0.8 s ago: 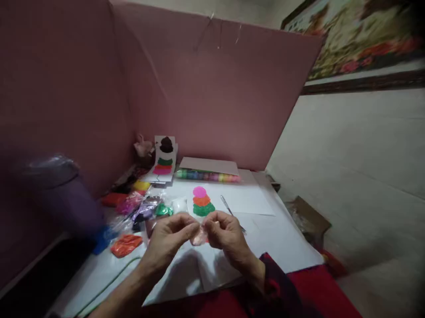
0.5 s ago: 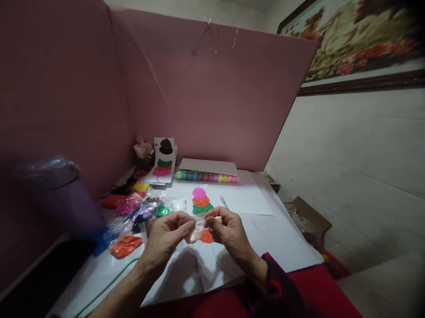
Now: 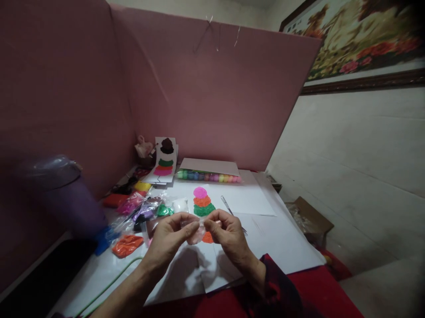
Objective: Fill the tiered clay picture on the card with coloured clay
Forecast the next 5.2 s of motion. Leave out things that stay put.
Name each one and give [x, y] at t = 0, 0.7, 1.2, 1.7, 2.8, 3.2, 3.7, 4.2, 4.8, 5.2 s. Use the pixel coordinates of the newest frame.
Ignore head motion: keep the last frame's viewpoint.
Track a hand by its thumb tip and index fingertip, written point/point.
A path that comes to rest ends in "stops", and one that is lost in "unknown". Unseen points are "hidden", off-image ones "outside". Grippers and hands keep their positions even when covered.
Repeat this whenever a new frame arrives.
small clear bag of pale pink clay: [198, 232] [200, 228] [196, 222] [206, 218] [200, 226] [204, 223] [200, 229] stops
left hand: [201, 223]/[199, 226] [196, 218]/[196, 219] [189, 220]/[190, 214] [199, 230]/[206, 219] [197, 223]/[199, 229] [205, 234]/[208, 220] [196, 220]/[200, 222] [201, 226]/[201, 226] stops
right hand: [203, 221]/[207, 229] [210, 213]/[212, 222] [209, 218]/[209, 228] [205, 219]/[204, 229] [203, 227]/[203, 237] [207, 223]/[206, 232] [203, 224]/[206, 229] stops

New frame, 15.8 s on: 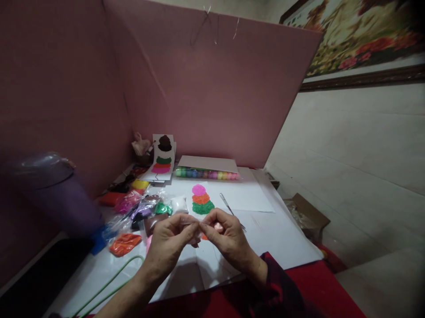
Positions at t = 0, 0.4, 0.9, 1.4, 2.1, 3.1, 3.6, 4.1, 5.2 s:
left hand: [201, 223]/[200, 228] [201, 223]/[202, 224] [200, 222]/[198, 229] [200, 223]/[199, 232] [200, 222]/[201, 226] [188, 214]/[189, 214] [193, 218]/[196, 216] [198, 224]/[198, 228] [206, 234]/[203, 237]
right hand: [201, 225]/[207, 232] [205, 221]/[207, 227] [202, 226]/[204, 227] [202, 226]/[207, 234] [203, 224]/[207, 233] [203, 223]/[207, 226] [208, 219]/[212, 226] [209, 213]/[206, 224] [205, 228]/[210, 232]

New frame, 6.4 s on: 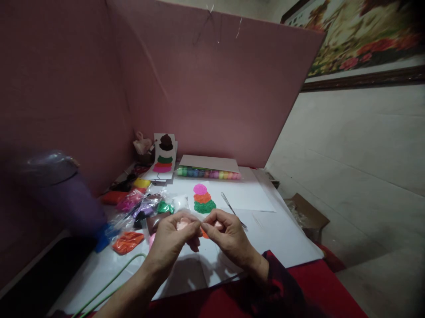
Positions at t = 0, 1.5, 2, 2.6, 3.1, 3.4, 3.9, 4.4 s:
small clear bag of pale pink clay: [190, 223] [200, 227] [199, 230] [198, 227] [199, 228] [200, 229] [201, 229] [196, 224]
left hand: [203, 221]/[201, 229] [199, 217]/[200, 221] [201, 217]/[200, 225] [197, 214]/[199, 219] [202, 218]/[201, 222] stops

